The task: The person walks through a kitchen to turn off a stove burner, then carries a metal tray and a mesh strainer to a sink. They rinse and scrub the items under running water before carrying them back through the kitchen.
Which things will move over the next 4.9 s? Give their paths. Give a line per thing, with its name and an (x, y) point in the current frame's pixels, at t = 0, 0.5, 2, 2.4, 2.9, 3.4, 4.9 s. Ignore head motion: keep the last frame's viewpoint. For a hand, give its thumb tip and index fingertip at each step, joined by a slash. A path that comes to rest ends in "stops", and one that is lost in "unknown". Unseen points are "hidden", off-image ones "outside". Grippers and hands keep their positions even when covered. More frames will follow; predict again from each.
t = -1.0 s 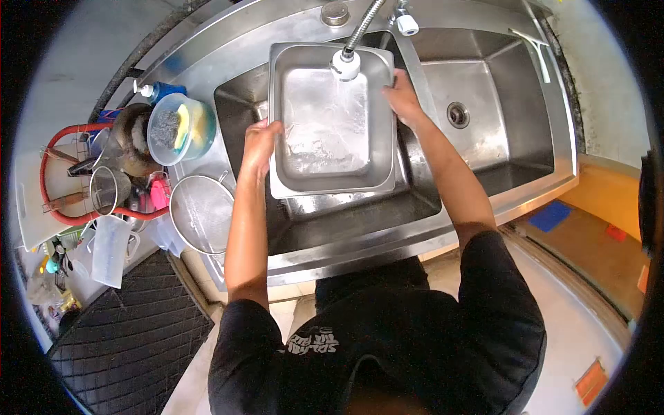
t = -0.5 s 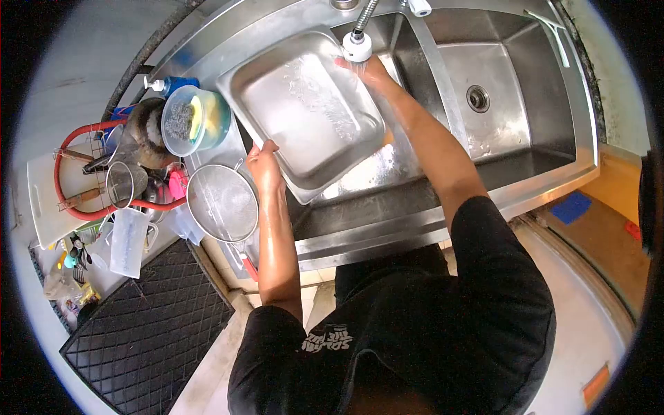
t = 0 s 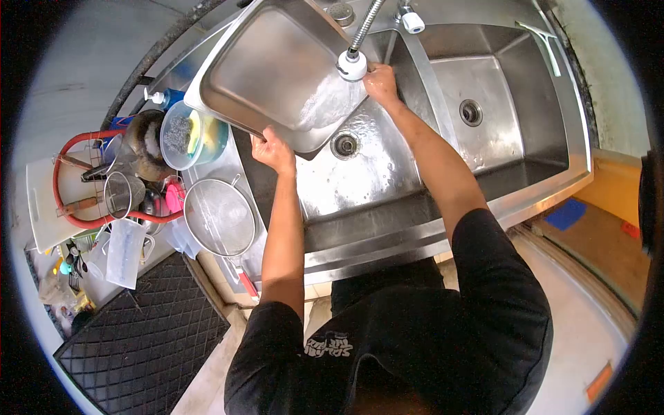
rectangular stainless steel tray: (280, 75) (311, 99) (442, 115) (428, 114) (423, 112) (422, 138) (317, 178)
left hand: (267, 128)/(274, 129) (291, 119)/(276, 132) (359, 109)/(363, 102) (353, 99)/(351, 92) (354, 94)/(355, 85) (341, 107)/(354, 106) (256, 183)/(252, 190)
right hand: (355, 68)/(365, 74) (380, 99)/(377, 83) (528, 126)/(533, 126) (505, 121)/(513, 125) (496, 113)/(507, 117) (497, 124)/(506, 127) (360, 121)/(371, 106)

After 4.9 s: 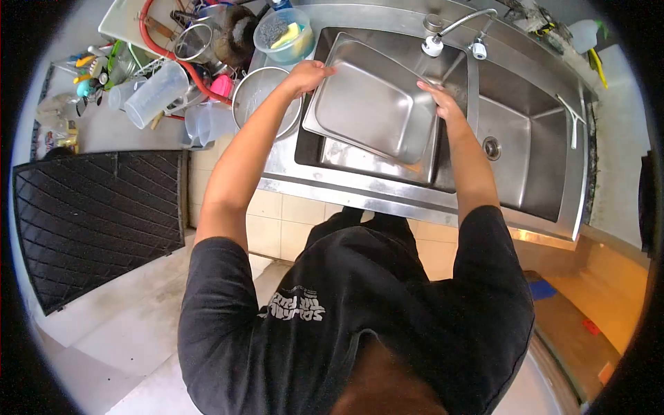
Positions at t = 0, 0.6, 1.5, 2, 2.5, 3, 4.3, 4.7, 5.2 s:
rectangular stainless steel tray: (371, 102) (379, 92) (364, 46) (359, 10) (371, 4) (364, 9) (175, 256) (159, 265) (156, 301)
mesh strainer with red handle: (264, 102) (264, 102) (264, 102) (264, 102) (264, 102) (264, 102) (265, 107) (162, 174) (130, 293)
left hand: (338, 71)/(328, 77) (344, 76)/(341, 79) (325, 53)/(323, 57) (306, 34)/(306, 37) (297, 35)/(292, 19) (327, 69)/(332, 75) (187, 289)/(190, 286) (176, 290)/(178, 290) (171, 309)/(174, 308)
right hand: (419, 83)/(427, 85) (427, 72)/(430, 72) (420, 59)/(416, 63) (477, 42)/(479, 56) (490, 50)/(473, 45) (353, 76)/(341, 78) (247, 150)/(256, 153) (168, 212)/(169, 215) (136, 280)/(136, 279)

